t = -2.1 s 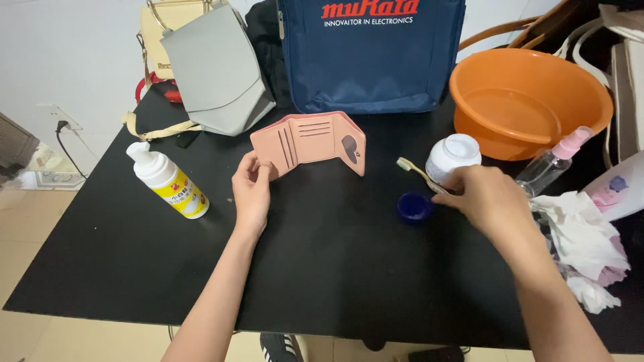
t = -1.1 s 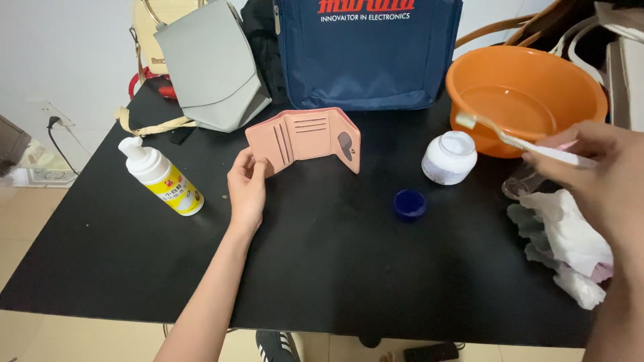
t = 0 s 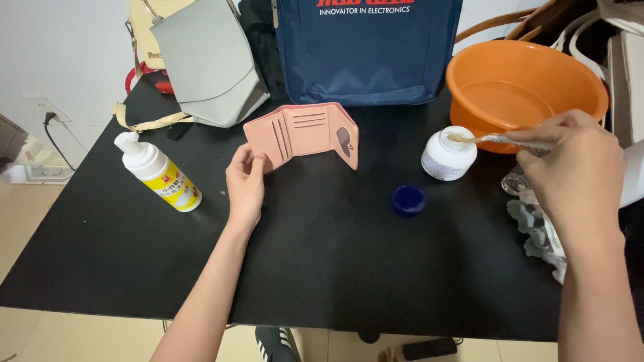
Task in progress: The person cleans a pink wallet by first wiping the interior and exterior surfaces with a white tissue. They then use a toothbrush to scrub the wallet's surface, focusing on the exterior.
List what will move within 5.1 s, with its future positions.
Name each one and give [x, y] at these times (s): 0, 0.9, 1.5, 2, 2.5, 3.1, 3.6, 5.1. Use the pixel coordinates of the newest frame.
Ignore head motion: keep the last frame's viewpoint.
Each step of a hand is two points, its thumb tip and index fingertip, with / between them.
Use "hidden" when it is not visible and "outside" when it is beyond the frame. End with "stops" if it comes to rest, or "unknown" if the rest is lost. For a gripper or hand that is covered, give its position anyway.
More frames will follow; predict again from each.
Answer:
pink wallet: [304, 132] [306, 133] [296, 133] [291, 139] [289, 157] [282, 178] [270, 125] [307, 155]
white and cream toothbrush: [503, 140] [410, 114] [349, 109] [337, 117] [343, 116] [341, 121] [363, 114] [373, 136]
left hand: [260, 153]/[266, 144] [268, 161]/[270, 148] [249, 156]/[231, 150] [308, 153]/[303, 154] [262, 146]/[273, 150] [246, 184]/[241, 194] [240, 100]/[248, 109] [344, 196]/[335, 173]
right hand: [531, 153]/[514, 134] [423, 133]/[431, 112] [359, 131]/[354, 122] [351, 138]/[340, 136] [355, 135]/[348, 133] [353, 138]/[349, 135] [373, 127]/[354, 131] [362, 146]/[359, 158]

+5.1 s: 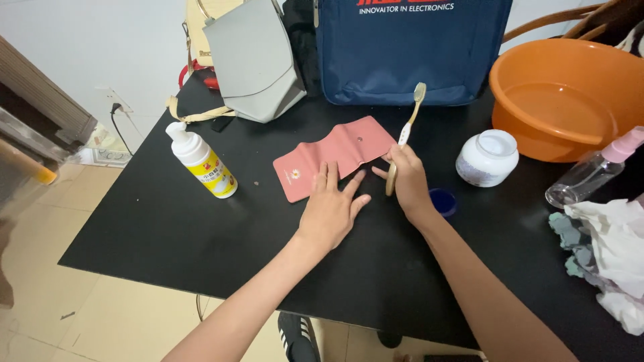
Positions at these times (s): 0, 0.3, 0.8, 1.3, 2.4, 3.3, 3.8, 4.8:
pink wallet: [335, 152] [326, 152] [315, 143] [316, 151] stops
white and cream toothbrush: [404, 137] [420, 133] [380, 130] [370, 138] [359, 179] [355, 183] [355, 181] [366, 185]
left hand: [369, 195]/[362, 172] [354, 190]/[341, 165] [343, 175]/[334, 159] [313, 174]/[303, 157] [320, 186]/[312, 155] [321, 186]/[312, 157] [320, 186]/[312, 156] [304, 169]/[311, 156]
right hand: [392, 145]/[388, 158] [407, 141]/[402, 144] [378, 150]/[372, 151] [381, 154]/[375, 147] [368, 192]/[366, 182] [366, 195]/[370, 187] [368, 195]/[368, 185] [379, 205]/[374, 192]

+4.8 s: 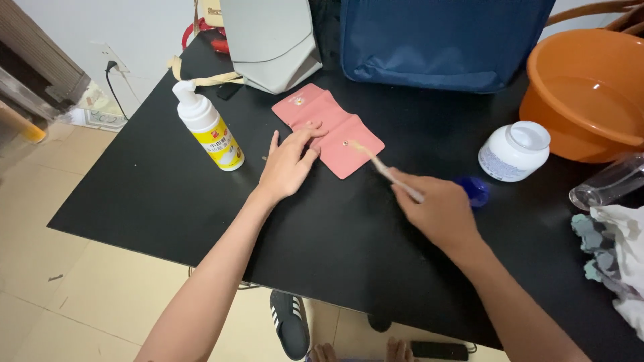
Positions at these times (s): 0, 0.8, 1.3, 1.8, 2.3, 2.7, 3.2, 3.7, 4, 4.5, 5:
white and cream toothbrush: [383, 169] [386, 179] [397, 173] [385, 169] [372, 166] [371, 171] [370, 174] [377, 167] stops
right hand: [395, 191]/[391, 177] [400, 197]/[397, 183] [409, 194]/[407, 180] [399, 190]/[394, 175] [382, 184]/[382, 180] [387, 188]/[382, 181] [388, 190]/[379, 179] [389, 183]/[389, 182] [389, 189]/[391, 184] [385, 190]/[381, 179] [388, 188]/[385, 180]

